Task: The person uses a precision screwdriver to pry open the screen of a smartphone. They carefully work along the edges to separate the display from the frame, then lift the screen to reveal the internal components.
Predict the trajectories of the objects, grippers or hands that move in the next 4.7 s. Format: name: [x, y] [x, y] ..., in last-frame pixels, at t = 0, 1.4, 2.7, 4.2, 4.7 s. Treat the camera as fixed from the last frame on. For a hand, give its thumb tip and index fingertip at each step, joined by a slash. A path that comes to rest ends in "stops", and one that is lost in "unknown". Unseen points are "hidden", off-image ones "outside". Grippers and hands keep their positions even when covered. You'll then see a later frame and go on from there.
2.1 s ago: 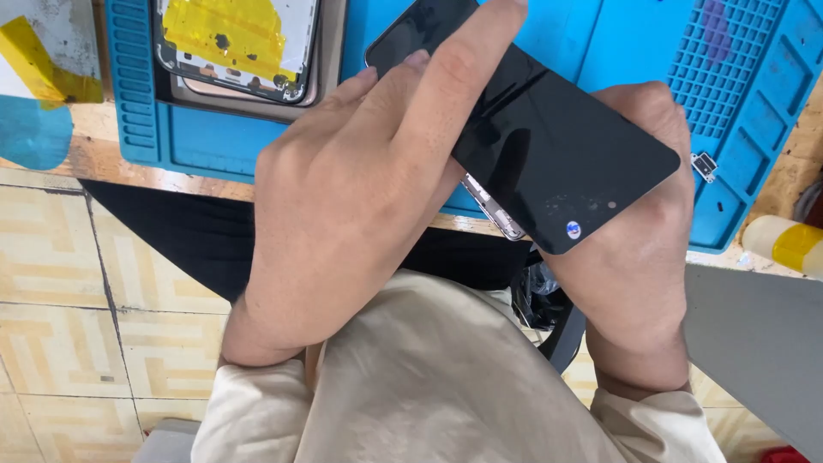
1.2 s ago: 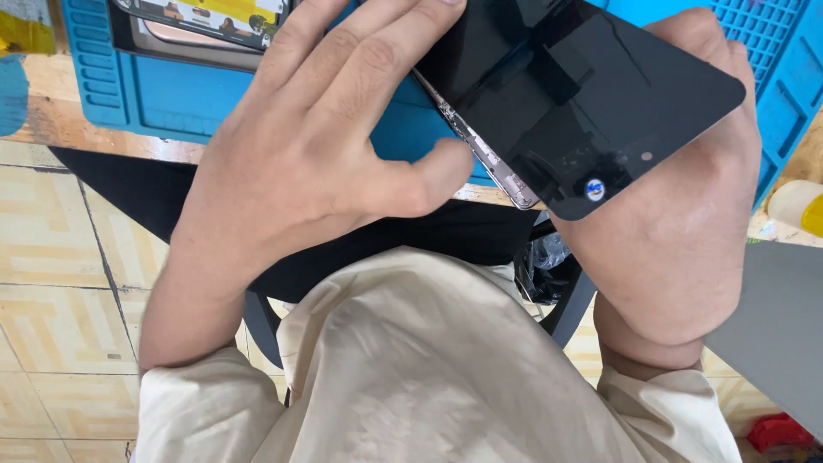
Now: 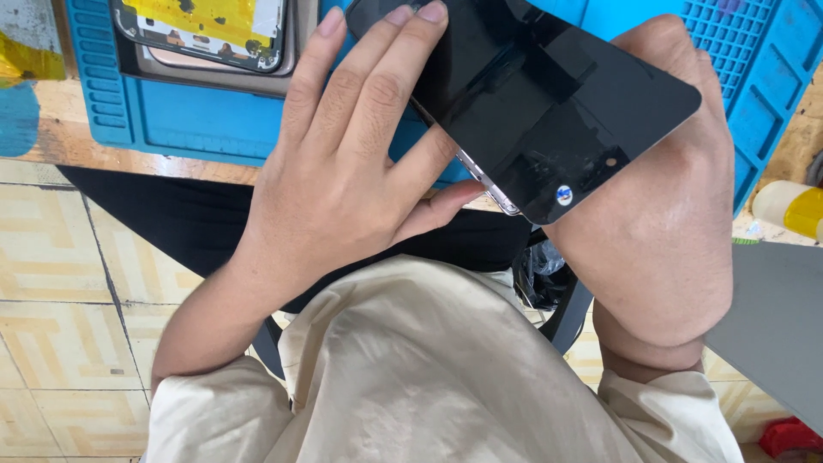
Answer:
smartphone with flexible black screen: [521, 90] [517, 86] [513, 81] stops
left hand: [501, 196]/[448, 111] [536, 193]/[455, 102] [529, 173]/[451, 107] [490, 150]/[442, 133] [496, 156]/[438, 145]
right hand: [547, 95]/[545, 85] [526, 118]/[558, 111] [550, 107]/[553, 129] [560, 127]/[552, 105] [578, 145]/[551, 139]

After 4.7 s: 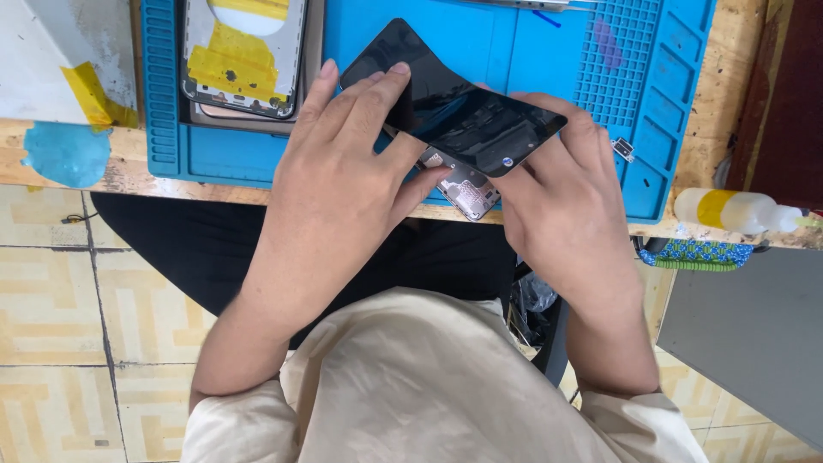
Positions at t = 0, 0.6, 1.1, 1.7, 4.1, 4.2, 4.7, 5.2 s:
smartphone with flexible black screen: [447, 111] [467, 110] [481, 121] [489, 123] [475, 109] [473, 107] stops
gray precision screwdriver with yellow tape: hidden hidden hidden hidden outside outside [795, 12] [765, 22]
left hand: [446, 160]/[403, 152] [468, 184]/[427, 169] [474, 200]/[440, 160] [484, 201]/[449, 161] [471, 171]/[436, 159] [469, 172]/[435, 159] [461, 166]/[432, 150] [462, 168]/[431, 153]
right hand: [499, 148]/[479, 144] outside outside outside outside outside [761, 4]/outside [735, 15]/outside

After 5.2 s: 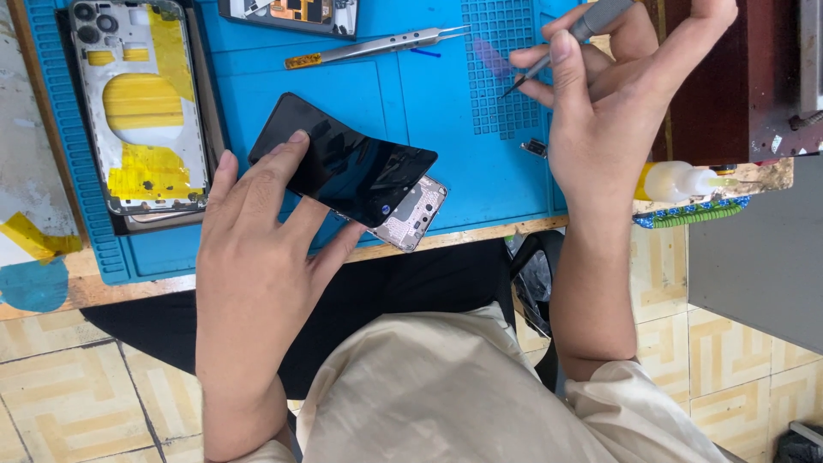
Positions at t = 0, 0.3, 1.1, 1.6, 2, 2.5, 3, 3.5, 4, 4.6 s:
gray precision screwdriver with yellow tape: [583, 28] [584, 28] [553, 287] [536, 300] [539, 293] [541, 285] [539, 285] [542, 286] [536, 287] [529, 290]
left hand: [356, 224]/[317, 221] [356, 224]/[318, 221] [352, 215]/[317, 211] [354, 214]/[318, 204] [354, 215]/[316, 206] [351, 214]/[314, 206] [351, 211]/[317, 206] [353, 212]/[317, 207] [352, 214]/[317, 206] [352, 214]/[312, 217]
right hand: [563, 24]/outside [569, 22]/outside [508, 274]/[523, 247] [493, 299]/[500, 251] [501, 302]/[501, 251] [508, 292]/[503, 241] [501, 288]/[504, 244] [505, 289]/[505, 241] [500, 293]/[503, 243] [496, 293]/[497, 240]

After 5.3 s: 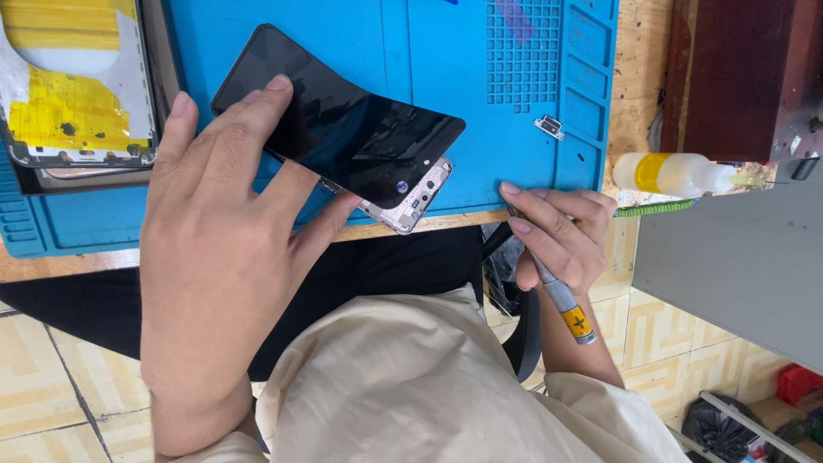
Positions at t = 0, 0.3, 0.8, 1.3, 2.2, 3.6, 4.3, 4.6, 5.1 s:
gray precision screwdriver with yellow tape: [553, 280] [557, 280] [569, 278] [571, 278] [574, 278] [570, 284] [562, 288] [560, 288] [573, 286]
right hand: [518, 285]/[519, 228] [519, 282]/[520, 227] [542, 288]/[528, 228] [542, 285]/[526, 228] [545, 283]/[526, 230] [532, 284]/[519, 232] [523, 288]/[519, 233] [520, 294]/[518, 237] [534, 291]/[520, 228]

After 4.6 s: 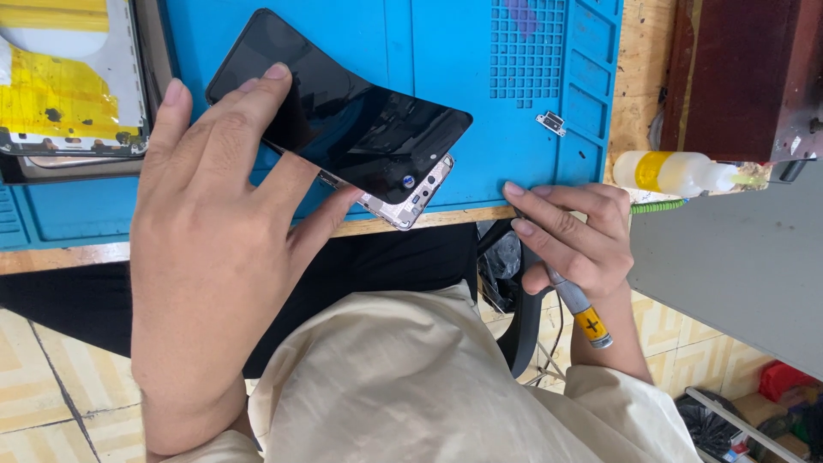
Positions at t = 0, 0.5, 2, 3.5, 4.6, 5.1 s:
smartphone with flexible black screen: [339, 116] [337, 117] [342, 126] [346, 132] stops
gray precision screwdriver with yellow tape: [564, 286] [577, 284] [568, 190] [521, 157] stops
left hand: [353, 181]/[300, 179] [350, 183]/[297, 178] [398, 244]/[299, 189] [402, 250]/[306, 189] stops
right hand: [524, 291]/[523, 233] [538, 289]/[524, 225] [531, 182]/[640, 120] [491, 168]/[597, 88] [490, 166]/[594, 90] [484, 163]/[587, 87]

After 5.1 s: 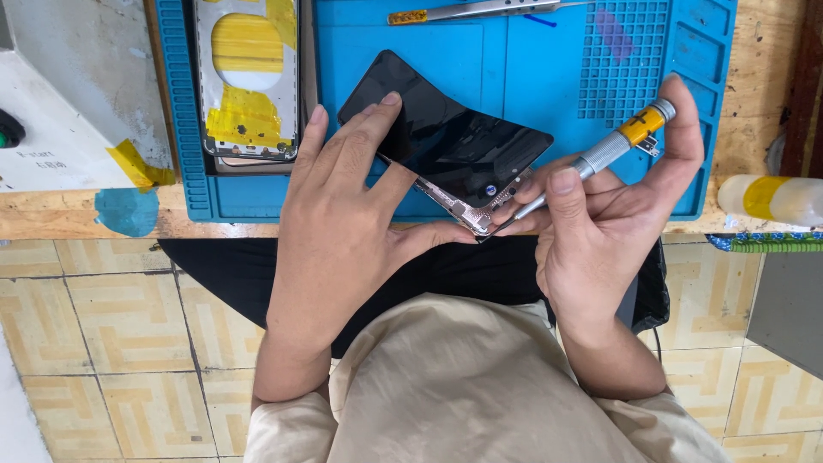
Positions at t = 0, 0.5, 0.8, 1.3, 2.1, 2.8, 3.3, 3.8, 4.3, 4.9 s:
smartphone with flexible black screen: [444, 138] [443, 138] [442, 138] [441, 137] [441, 138] [439, 139] [430, 140] [423, 139] [421, 140] [414, 139]
gray precision screwdriver with yellow tape: [593, 161] [588, 158] [583, 157] [584, 157] [588, 158] [606, 158] [589, 178] [563, 183] [523, 185] [518, 155]
left hand: [480, 241]/[405, 185] [479, 240]/[405, 186] [479, 242]/[404, 185] [480, 243]/[405, 183] [481, 240]/[405, 183] [479, 241]/[402, 183] [469, 248]/[398, 178] [465, 250]/[393, 178] [461, 251]/[390, 180] [454, 253]/[384, 179]
right hand: [561, 165]/[674, 98] [555, 163]/[664, 96] [551, 162]/[660, 95] [551, 161]/[661, 94] [553, 160]/[673, 101] [580, 152]/[712, 113] [567, 150]/[702, 182] [544, 155]/[645, 206] [495, 164]/[587, 210] [507, 149]/[590, 175]

